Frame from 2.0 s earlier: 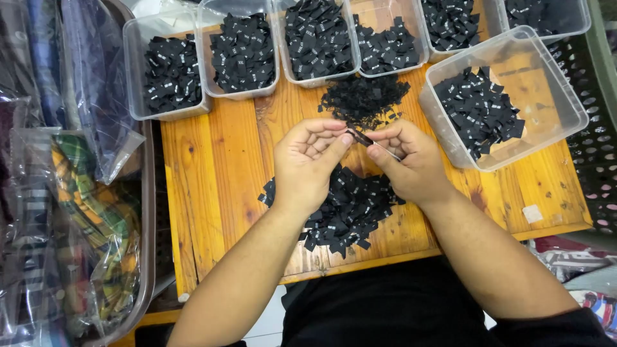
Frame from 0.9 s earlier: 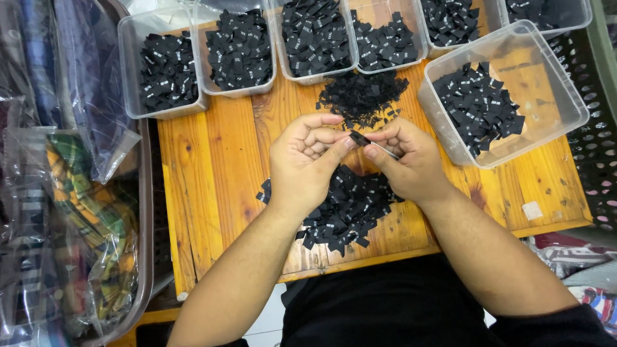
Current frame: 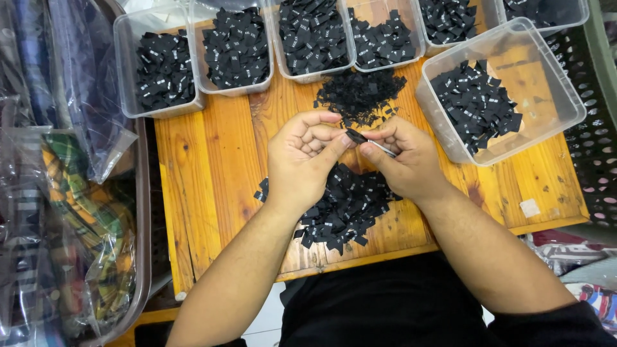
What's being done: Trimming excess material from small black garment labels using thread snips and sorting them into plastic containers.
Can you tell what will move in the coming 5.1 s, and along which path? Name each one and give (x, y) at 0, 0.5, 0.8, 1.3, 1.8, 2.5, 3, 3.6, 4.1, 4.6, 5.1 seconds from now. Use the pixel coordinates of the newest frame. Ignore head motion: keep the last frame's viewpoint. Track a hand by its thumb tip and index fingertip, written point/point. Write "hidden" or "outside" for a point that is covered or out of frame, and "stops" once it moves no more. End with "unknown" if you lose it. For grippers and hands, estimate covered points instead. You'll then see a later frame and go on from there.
thread snips: (370, 143) (369, 142) (370, 137) (382, 128) (382, 133) (390, 133) (513, 90) (399, 140) (379, 140) (389, 136) (387, 140)
left hand: (348, 137)/(337, 115) (345, 135)/(336, 114) (346, 132)/(337, 111) (341, 134)/(338, 113) (349, 146)/(353, 120) (348, 140)/(347, 115) (304, 133)/(314, 129) (326, 153)/(325, 148) (361, 146)/(359, 144) (363, 149)/(365, 140) (352, 136)/(354, 129)
right hand: (363, 144)/(366, 135) (362, 142)/(364, 134) (364, 136)/(364, 131) (378, 127)/(378, 113) (364, 131)/(362, 125) (372, 133)/(368, 132) (497, 91)/(504, 82) (394, 131)/(384, 114) (369, 149)/(362, 156) (354, 152)/(361, 144) (353, 148)/(354, 137)

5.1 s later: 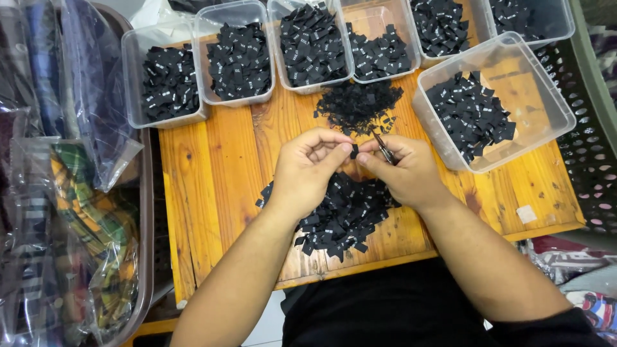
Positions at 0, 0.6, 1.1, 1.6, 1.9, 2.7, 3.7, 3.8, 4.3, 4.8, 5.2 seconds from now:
thread snips: (385, 149) (386, 149) (378, 154) (379, 141) (366, 148) (359, 150) (385, 141) (383, 141) (404, 140) (497, 117) (388, 147)
small black garment label: (353, 151) (354, 146) (344, 156) (346, 143) (343, 138) (346, 139) (351, 144) (353, 150) hidden hidden hidden
small black garment label: hidden hidden hidden hidden hidden hidden hidden hidden hidden (315, 159) (328, 162)
left hand: (350, 146)/(353, 139) (344, 143)/(347, 135) (354, 160)/(359, 147) (344, 148)/(346, 133) (339, 142)/(341, 133) (345, 141)/(347, 139) (338, 144)/(354, 137) (342, 149)/(357, 138) (300, 156)/(308, 149) (311, 165)/(319, 153) (313, 167)/(326, 152)
right hand: (352, 157)/(353, 147) (359, 157)/(360, 145) (355, 161)/(353, 154) (382, 137)/(359, 140) (372, 145)/(351, 151) (358, 147)/(349, 162) (361, 144)/(360, 137) (364, 146)/(362, 139) (373, 141)/(376, 137) (487, 104)/(492, 78) (373, 147)/(367, 122)

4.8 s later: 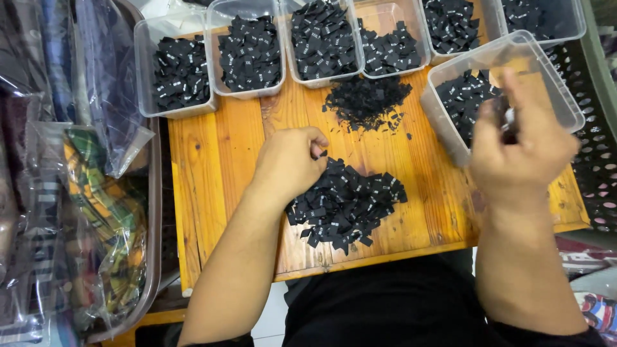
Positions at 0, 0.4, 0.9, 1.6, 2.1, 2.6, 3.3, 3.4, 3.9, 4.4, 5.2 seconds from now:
thread snips: (507, 114) (397, 142) (383, 149) (382, 139) (370, 144) (370, 148) (368, 141) (369, 141) (385, 127) (393, 136) (399, 141)
small black garment label: (323, 153) (336, 156) (356, 159) (350, 136) (354, 139) (354, 140) (354, 133) (354, 131) (354, 130) (359, 143) (358, 143)
left hand: (319, 158)/(327, 147) (322, 160)/(335, 146) (351, 164)/(357, 142) (348, 140)/(347, 124) (350, 140)/(352, 133) (351, 142)/(353, 135) (350, 134)/(352, 129) (351, 133)/(352, 128) (353, 138)/(354, 124) (357, 151)/(364, 128) (352, 146)/(347, 113)
right hand: (497, 101)/(504, 75) (381, 142)/(377, 117) (358, 157)/(357, 148) (385, 138)/(364, 133) (371, 146)/(359, 145) (364, 148)/(354, 151) (366, 142)/(356, 146) (367, 142)/(357, 147) (387, 126)/(370, 126) (369, 138)/(369, 129) (373, 144)/(374, 132)

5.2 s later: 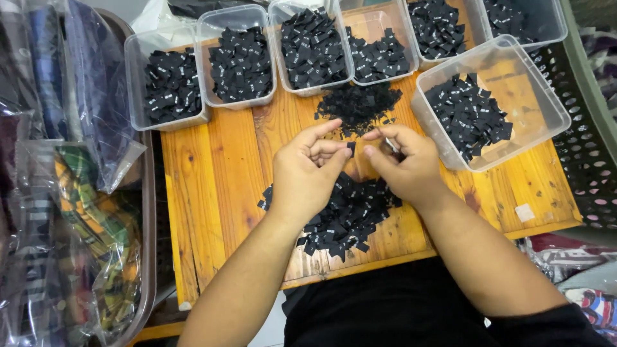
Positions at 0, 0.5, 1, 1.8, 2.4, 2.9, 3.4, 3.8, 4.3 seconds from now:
thread snips: (391, 145) (386, 143) (370, 145) (369, 152) stops
left hand: (345, 152)/(339, 119) (359, 156)/(359, 140) (343, 144)/(345, 139) (344, 148)/(347, 143) (344, 146)/(348, 142) (345, 146)/(347, 141) (345, 150)/(349, 146) (345, 150)/(351, 147) (346, 152)/(351, 150)
right hand: (366, 148)/(367, 137) (363, 145)/(361, 138) (373, 144)/(360, 146) (362, 148)/(356, 154) (364, 148)/(358, 150) (363, 150)/(357, 153) (365, 149)/(360, 155) (366, 146)/(363, 151) (364, 150)/(358, 154)

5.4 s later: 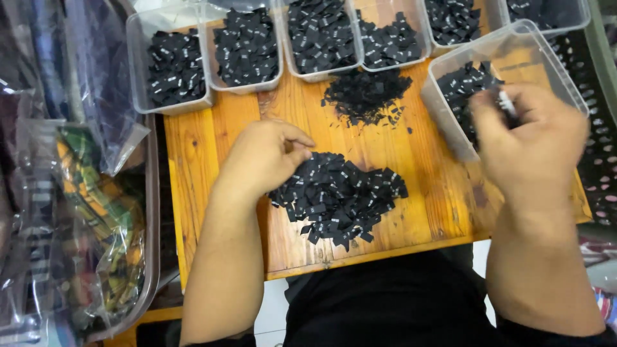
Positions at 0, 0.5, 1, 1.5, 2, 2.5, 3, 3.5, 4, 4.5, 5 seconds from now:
thread snips: (505, 104) (438, 120) (382, 138) (392, 136) (386, 126) (370, 137) stops
small black garment label: hidden hidden (333, 148) (361, 139) (360, 126) (348, 123) (353, 128) stops
left hand: (306, 152)/(314, 148) (298, 151)/(311, 154) (323, 156)/(329, 150) (356, 147)/(359, 145) (355, 129)/(356, 119) (346, 124)/(346, 119) (350, 131)/(349, 123) (352, 133)/(351, 125) (351, 131)/(353, 125) stops
right hand: (480, 94)/(482, 96) (419, 115)/(420, 92) (358, 145)/(353, 131) (368, 138)/(367, 130) (371, 129)/(367, 115) (360, 138)/(354, 124) (363, 139)/(363, 127) (368, 138)/(368, 128) (367, 137)/(370, 132) (375, 131)/(373, 127) (369, 137)/(371, 129)

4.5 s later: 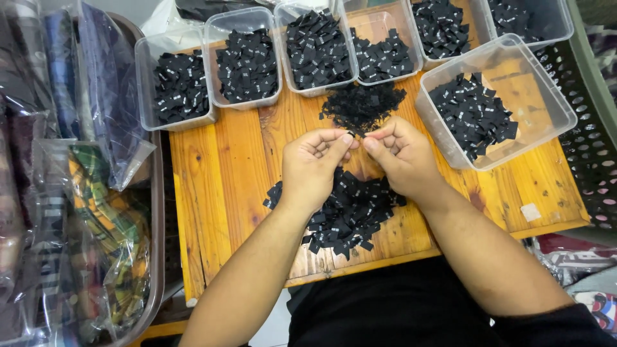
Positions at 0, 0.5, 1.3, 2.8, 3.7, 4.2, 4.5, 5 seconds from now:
thread snips: (372, 143) (369, 145) (384, 133) (390, 135) (374, 139) (366, 145) stops
small black garment label: (352, 134) (350, 134) (354, 139) (360, 147) (347, 133) (349, 136) stops
left hand: (349, 136)/(351, 132) (348, 138)/(350, 132) (351, 140)/(353, 132) (355, 156)/(350, 130) (343, 137)/(342, 130) (346, 139)/(345, 132) stops
right hand: (371, 140)/(369, 137) (366, 146)/(367, 139) (379, 129)/(378, 122) (371, 142)/(369, 141) (371, 140)/(362, 130) (366, 148)/(363, 134) (366, 148)/(365, 137) (365, 148)/(365, 140)

